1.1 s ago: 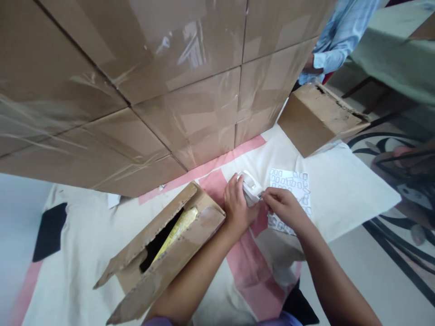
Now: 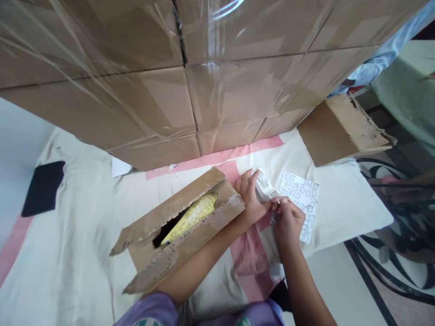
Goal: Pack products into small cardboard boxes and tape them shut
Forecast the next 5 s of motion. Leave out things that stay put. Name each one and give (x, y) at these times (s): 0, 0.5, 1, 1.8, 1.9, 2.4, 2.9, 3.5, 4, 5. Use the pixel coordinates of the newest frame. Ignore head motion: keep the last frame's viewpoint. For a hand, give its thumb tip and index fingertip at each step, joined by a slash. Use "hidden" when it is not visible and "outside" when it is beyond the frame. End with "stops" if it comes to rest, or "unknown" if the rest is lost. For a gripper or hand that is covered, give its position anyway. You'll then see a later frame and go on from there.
long cardboard box with torn flaps: (182, 228) (182, 228) (182, 228) (182, 228) (182, 228) (182, 228) (182, 228) (181, 220) (178, 214) (176, 213)
strip of clear tape: (277, 200) (277, 200) (274, 200) (274, 201) (274, 202) (278, 205) (233, 299) (179, 225) (176, 222) (177, 218)
left hand: (275, 196)/(259, 172) (279, 197)/(260, 173) (275, 196)/(260, 173) (270, 200)/(264, 175) (271, 204)/(271, 183) (280, 207)/(282, 203) (210, 285)/(222, 284) (173, 242)/(170, 237) (173, 232)/(163, 226) (178, 225)/(168, 221)
right hand: (281, 200)/(277, 214) (280, 203)/(274, 214) (276, 200)/(272, 212) (278, 201)/(274, 214) (279, 202)/(274, 214) (281, 210)/(275, 219) (247, 223)/(246, 211) (191, 212)/(183, 186) (187, 210)/(182, 185) (190, 206)/(182, 184)

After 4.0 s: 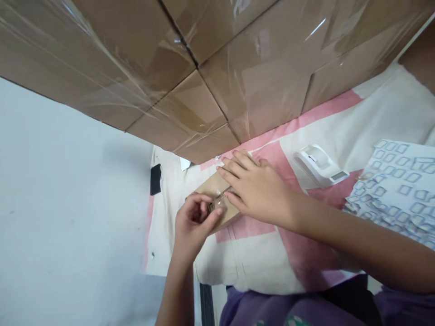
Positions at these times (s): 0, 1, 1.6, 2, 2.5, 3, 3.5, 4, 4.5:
strip of clear tape: (219, 200) (221, 197) (217, 196) (218, 192) stops
left hand: (217, 207)/(210, 202) (221, 202)/(214, 199) (212, 200)/(206, 194) (216, 198)/(208, 198) (220, 197)/(209, 196) (221, 200)/(215, 190) (222, 199)/(215, 188) (223, 194)/(205, 180) (209, 188)/(207, 190)

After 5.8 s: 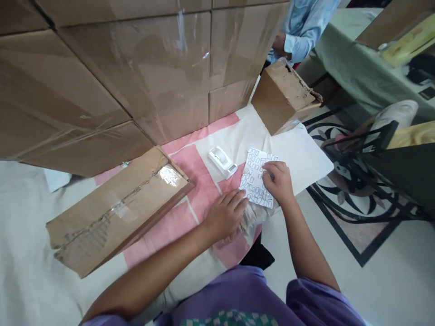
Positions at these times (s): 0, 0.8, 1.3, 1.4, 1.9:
right hand: (266, 172)/(262, 170) (268, 177)/(268, 179) (260, 176)/(260, 177) stops

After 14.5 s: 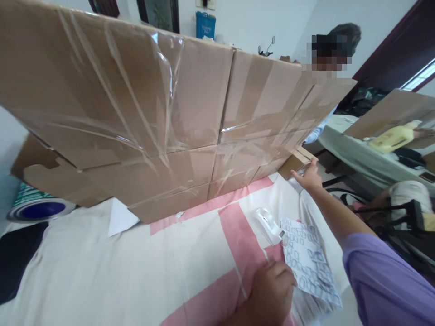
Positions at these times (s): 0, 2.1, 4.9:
small brown cardboard box: (296, 163) hidden (327, 163)
left hand: (289, 285)/(297, 289) outside unknown
right hand: (290, 172)/(314, 160) (10, 263)/outside unknown

